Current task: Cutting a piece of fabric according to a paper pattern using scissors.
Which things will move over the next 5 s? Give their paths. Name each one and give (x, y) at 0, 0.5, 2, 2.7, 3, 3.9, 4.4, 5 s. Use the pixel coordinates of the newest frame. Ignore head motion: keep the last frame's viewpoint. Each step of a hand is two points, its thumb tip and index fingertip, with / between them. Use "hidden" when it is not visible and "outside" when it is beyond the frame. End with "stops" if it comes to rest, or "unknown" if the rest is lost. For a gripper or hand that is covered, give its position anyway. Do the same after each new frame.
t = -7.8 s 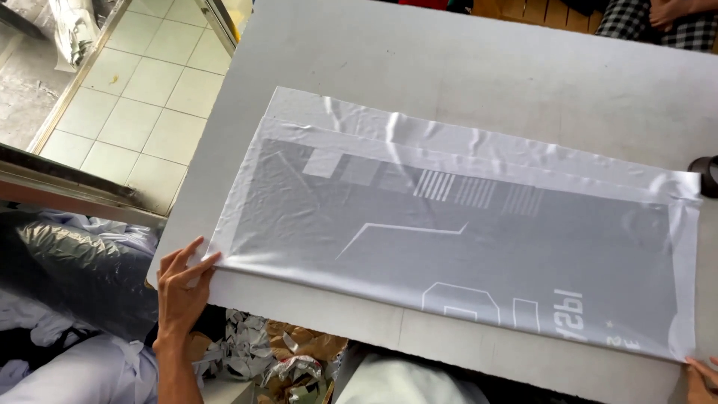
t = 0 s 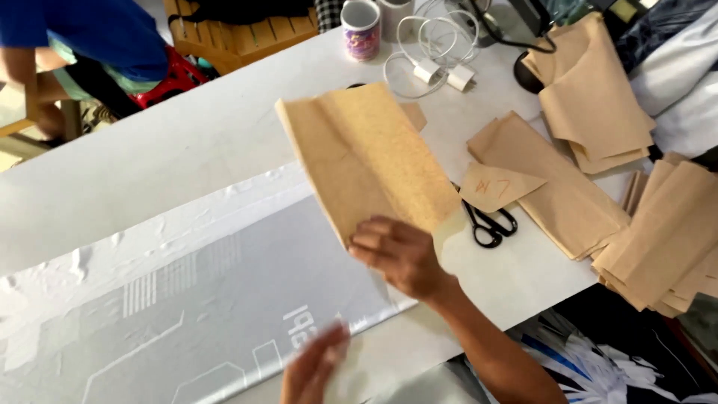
large brown paper pattern marked LM: (368, 163) (395, 266) outside outside (258, 343) (256, 331) (276, 315) (193, 345)
left hand: (315, 334)/(327, 305) (286, 274)/(349, 250) (337, 400)/(378, 380) (258, 381)/(298, 305) (31, 359)/(39, 305) (117, 382)/(93, 389) outside outside
right hand: (369, 258)/(354, 247) (433, 368)/(422, 371) unknown

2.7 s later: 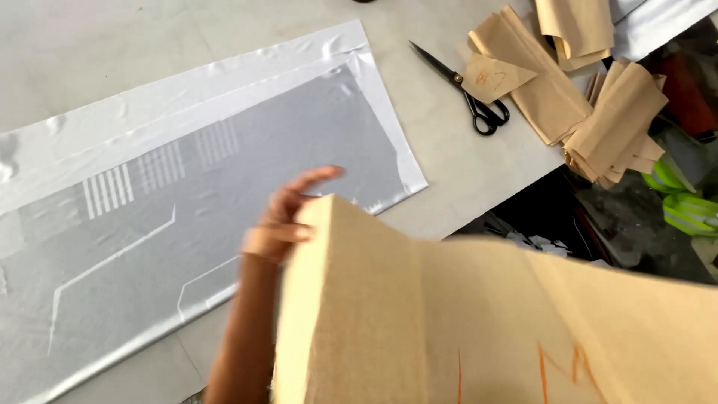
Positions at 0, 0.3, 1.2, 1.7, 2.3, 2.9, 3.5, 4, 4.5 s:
large brown paper pattern marked LM: (482, 325) (297, 209) (262, 225) (274, 215) (197, 237) (209, 228) (216, 225) stops
left hand: (311, 238)/(334, 172) (5, 230)/outside (104, 283)/(65, 299) (211, 304)/(196, 323) (29, 334)/(22, 343) (73, 309)/(70, 319) (80, 306)/(72, 318) stops

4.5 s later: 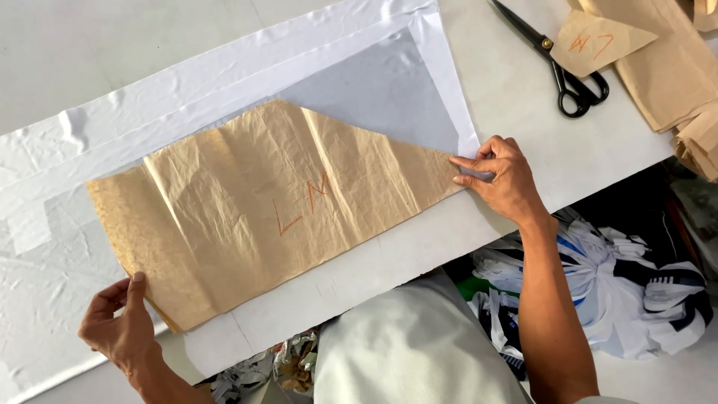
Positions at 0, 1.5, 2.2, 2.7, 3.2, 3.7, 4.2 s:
left hand: (140, 274)/(135, 284) (128, 272)/(123, 282) (131, 265)/(124, 274) (130, 265)/(122, 274) (129, 264)/(123, 272) (112, 267)/(104, 275) (125, 277)/(119, 284)
right hand: (456, 179)/(454, 156) (427, 197)/(422, 184) (451, 179)/(464, 184) (447, 179)/(456, 184) (448, 175)/(456, 180) (456, 168)/(463, 161) (451, 171)/(461, 161)

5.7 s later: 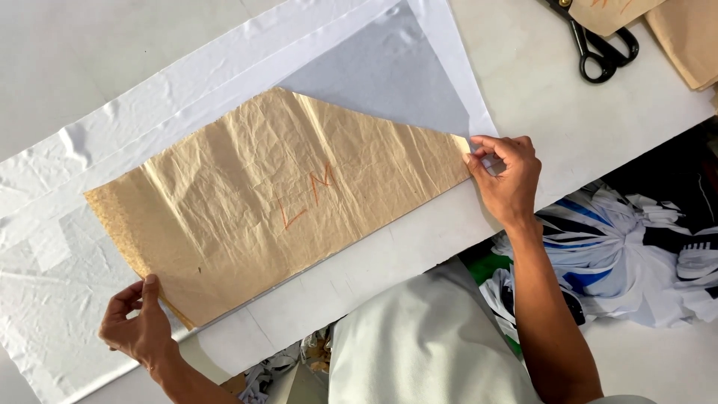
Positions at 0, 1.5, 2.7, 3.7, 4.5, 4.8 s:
dark ring weight: hidden hidden hidden outside outside (419, 155)
left hand: (151, 277)/(149, 286) (152, 278)/(148, 286) (158, 276)/(154, 285) outside (449, 27)/outside (429, 186)/(418, 126)
right hand: (469, 155)/(472, 140) (464, 153)/(469, 142) (438, 184)/(461, 152) (437, 186)/(455, 155) (439, 185)/(462, 157) (442, 186)/(459, 160)

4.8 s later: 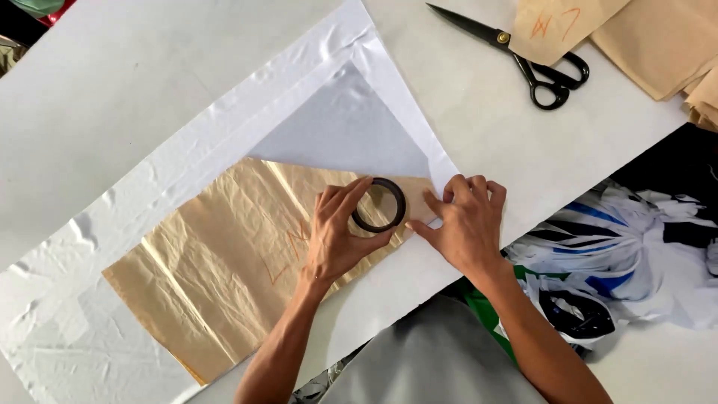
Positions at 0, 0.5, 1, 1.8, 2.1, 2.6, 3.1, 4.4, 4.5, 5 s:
dark ring weight: (377, 204) (356, 217) stops
black tailor scissors: (517, 53) (517, 53) (517, 53) (518, 55) (504, 83) (521, 246) (486, 275) (476, 262) (478, 262) (474, 256)
left hand: (393, 231)/(372, 178) (370, 245)/(353, 194) (399, 218)/(418, 203) (417, 219)/(428, 210) (420, 218)/(424, 206) (420, 212)/(422, 208) (420, 203)/(424, 209) (418, 207)/(424, 206) stops
right hand: (413, 223)/(426, 197) (411, 223)/(426, 196) (423, 221)/(429, 195) (537, 111)/(537, 98) (489, 141)/(504, 120) (529, 292)/(527, 253) (498, 340)/(495, 294) (483, 324)/(486, 276) (483, 325)/(486, 278) (475, 319)/(481, 269)

